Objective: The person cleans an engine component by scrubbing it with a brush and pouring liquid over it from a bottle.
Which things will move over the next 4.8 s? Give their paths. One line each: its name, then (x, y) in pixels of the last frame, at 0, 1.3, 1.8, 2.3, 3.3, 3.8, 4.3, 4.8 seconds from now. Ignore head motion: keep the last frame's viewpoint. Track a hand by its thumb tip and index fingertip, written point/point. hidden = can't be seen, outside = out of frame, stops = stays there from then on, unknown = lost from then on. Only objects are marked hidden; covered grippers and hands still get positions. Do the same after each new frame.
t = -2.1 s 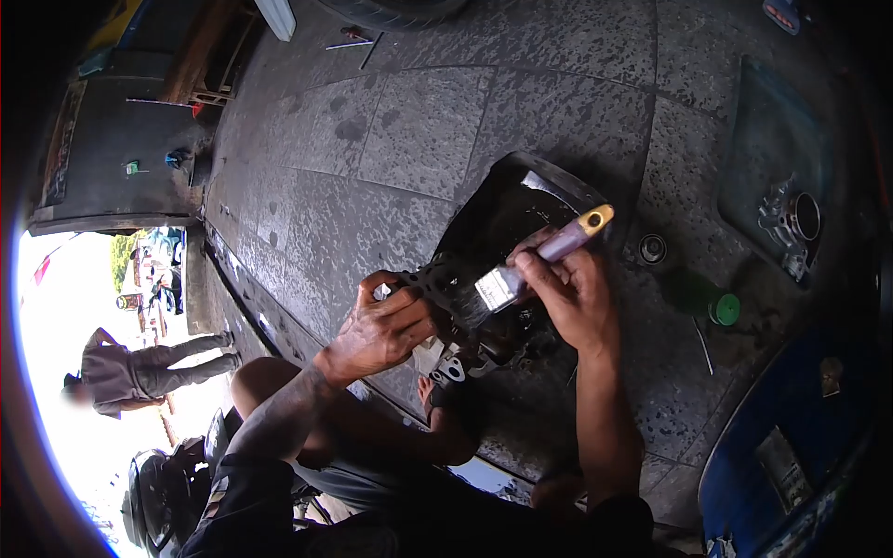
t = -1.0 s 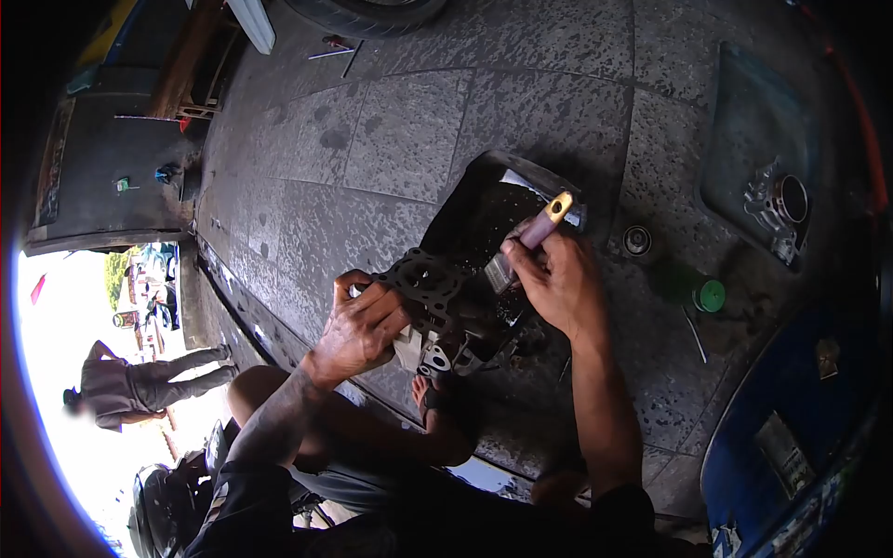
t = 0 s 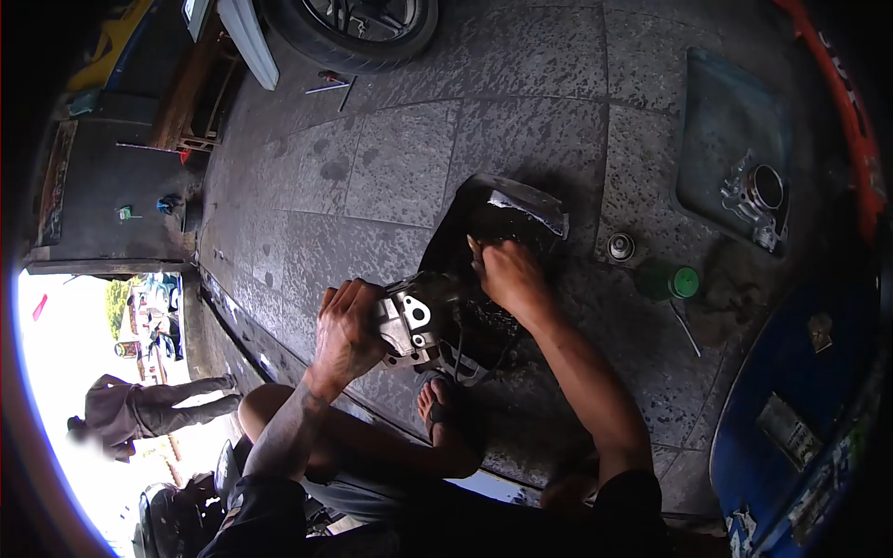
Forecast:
purple-handled paintbrush with yellow tip: (476, 255) (492, 260) (492, 275) (466, 246) (413, 263) (424, 264) (524, 237) (542, 232)
metal engine cylinder head: (412, 324) (399, 302) (402, 309) (405, 323) (415, 322) (419, 330) (419, 319) (427, 294)
left hand: (381, 324)/(381, 298) (392, 305)/(365, 288) (386, 309)/(376, 286) (390, 321)/(380, 293) (409, 328)/(384, 294) (416, 331)/(391, 300) (415, 319)/(387, 289) (421, 295)/(393, 278)
right hand: (478, 257)/(491, 255) (481, 257)/(475, 259) (468, 273)/(472, 272) (454, 238)/(463, 235) (398, 262)/(413, 256) (407, 264)/(417, 256) (512, 226)/(510, 226) (544, 218)/(536, 215)

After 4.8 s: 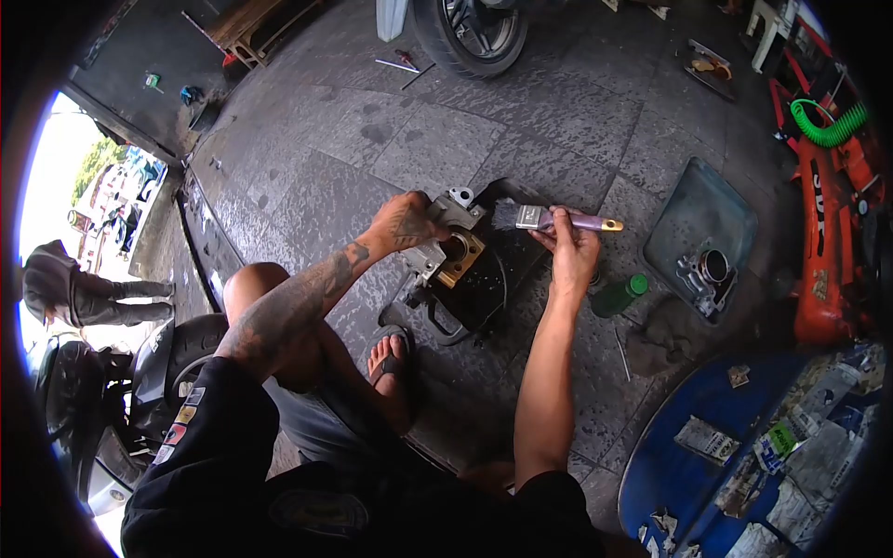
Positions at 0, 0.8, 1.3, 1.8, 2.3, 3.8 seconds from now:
purple-handled paintbrush with yellow tip: (555, 219) (572, 228) (561, 255) (529, 204) (548, 207) (512, 290)
metal engine cylinder head: (446, 240) (474, 230) (482, 250) (475, 261) (473, 266) (479, 268)
left hand: (445, 236)/(424, 219) (483, 209)/(464, 212) (493, 230)/(485, 231) (492, 265)/(480, 209) (499, 246)/(506, 237) (511, 223)/(516, 243)
right hand: (561, 209)/(554, 208) (572, 217)/(567, 217) (560, 245)/(560, 249) (524, 202)/(531, 204) (546, 196)/(553, 198) (522, 290)/(524, 290)

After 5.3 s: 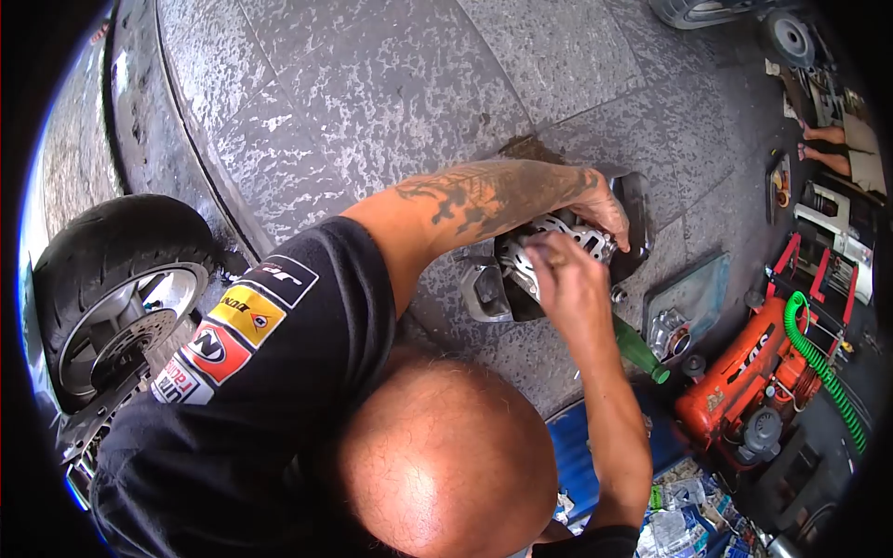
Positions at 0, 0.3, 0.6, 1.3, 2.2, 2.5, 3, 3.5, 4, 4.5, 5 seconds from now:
purple-handled paintbrush with yellow tip: (547, 254) (550, 234) (560, 243) (518, 254) (575, 348) (612, 362) (662, 387) (661, 407) (596, 321) (590, 274) (645, 272)
metal engine cylinder head: (555, 251) (541, 264) (543, 257) hidden (559, 254) (559, 256) (563, 276) (601, 305) (651, 311) (676, 318) (639, 187)
black cut-open plastic jerrycan: (558, 254) (558, 254) (558, 254) (558, 254) (558, 254) (558, 254) (558, 254) (558, 254) (579, 260) (577, 240) (601, 260)
right hand: (537, 248)/(539, 244) (544, 234)/(547, 229) (553, 240)/(553, 223) (516, 249)/(510, 236) (566, 357)/(560, 330) (602, 371)/(609, 351) (664, 398)/(666, 380) (666, 413)/(666, 396) (609, 322)/(592, 317) (601, 273)/(579, 275) (660, 273)/(650, 262)

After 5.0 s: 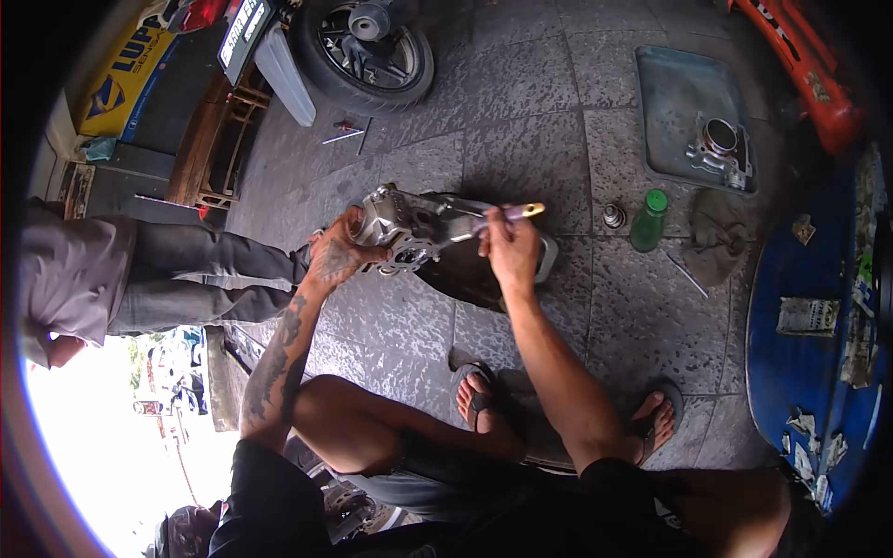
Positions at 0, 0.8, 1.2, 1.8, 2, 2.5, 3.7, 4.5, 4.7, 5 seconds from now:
purple-handled paintbrush with yellow tip: (488, 220) (497, 224) (513, 230) (492, 239) (474, 240) (494, 203) (481, 205) (485, 217) (505, 220) (495, 226)
metal engine cylinder head: (405, 230) (409, 222) (401, 225) (399, 211) (405, 211) (411, 222) (418, 229) (406, 231) stops
left hand: (388, 257)/(371, 227) (391, 248)/(383, 218) (375, 233)/(373, 208) (379, 222)/(372, 203) (388, 237)/(378, 211) (389, 252)/(378, 225) (394, 262)/(387, 229) (386, 259)/(377, 230) (376, 255)/(371, 223) (371, 260)/(366, 226)
right hand: (493, 206)/(485, 214) (506, 212)/(497, 219) (525, 221)/(512, 227) (499, 227)/(496, 243) (471, 239)/(480, 250) (493, 193)/(487, 202) (486, 193)/(474, 207) (485, 215)/(477, 212) (503, 219)/(497, 216) (497, 232)/(491, 226)

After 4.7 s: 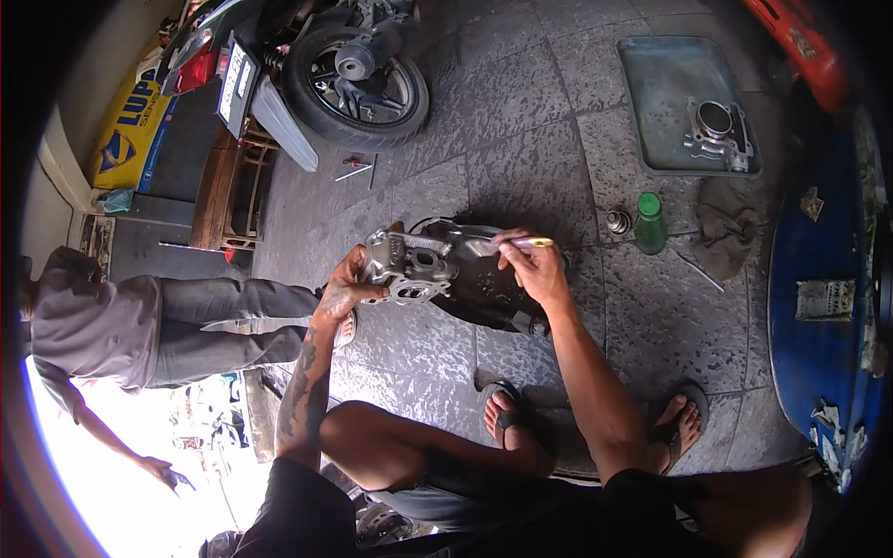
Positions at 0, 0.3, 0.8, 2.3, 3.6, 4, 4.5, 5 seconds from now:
purple-handled paintbrush with yellow tip: (502, 246) (494, 252) (477, 255) (475, 256) (443, 228) (491, 240) (484, 256) (469, 255)
left hand: (387, 291)/(378, 262) (381, 297)/(373, 266) (385, 297)/(376, 266) (399, 293)/(386, 260) (421, 296)/(416, 253) (413, 292)/(401, 250) (411, 262)/(406, 246) (409, 250)/(405, 240)
right hand: (500, 245)/(494, 242) (496, 258)/(490, 253) (480, 256)/(474, 250) (473, 251)/(473, 249) (436, 217)/(455, 229) (490, 222)/(488, 229) (496, 243)/(484, 249) (477, 246)/(471, 257)

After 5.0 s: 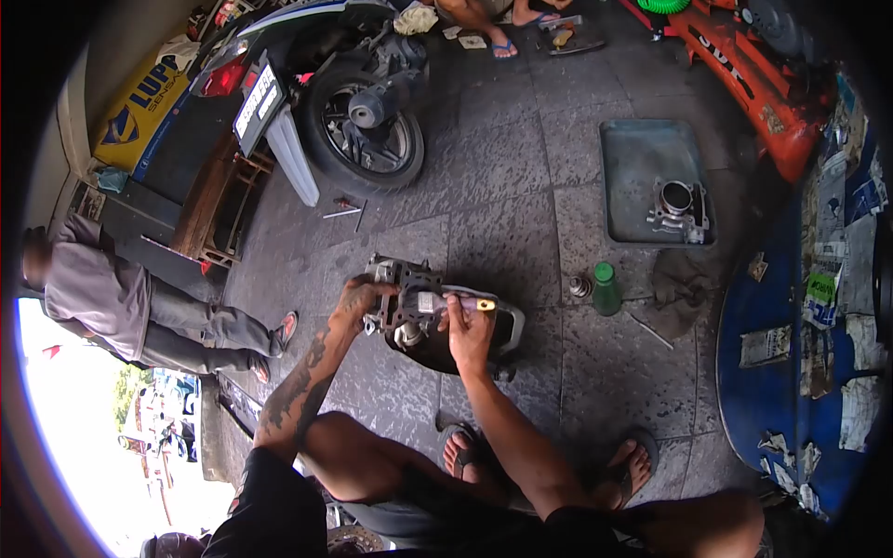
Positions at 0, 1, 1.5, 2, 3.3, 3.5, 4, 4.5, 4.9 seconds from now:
purple-handled paintbrush with yellow tip: (448, 303) (428, 296) (483, 301) (459, 321) (424, 265) (457, 262) (405, 302) (453, 274) (465, 286)
metal engine cylinder head: (405, 299) (399, 301) (398, 302) (402, 319) (406, 332) (405, 332) (400, 326) (410, 328) (412, 318)
left hand: (396, 292)/(392, 283) (368, 253)/(390, 278) (400, 297)/(387, 284) (369, 324)/(381, 314) (362, 331)/(382, 320) (363, 335)/(381, 325) (372, 335)/(387, 325) (382, 336)/(386, 333) (381, 328)/(388, 326)
right hand: (455, 295)/(449, 305) (425, 289)/(426, 290) (492, 290)/(490, 300) (454, 324)/(469, 326) (422, 260)/(432, 269) (450, 255)/(455, 270) (401, 307)/(416, 304) (445, 271)/(453, 281) (453, 289)/(458, 299)

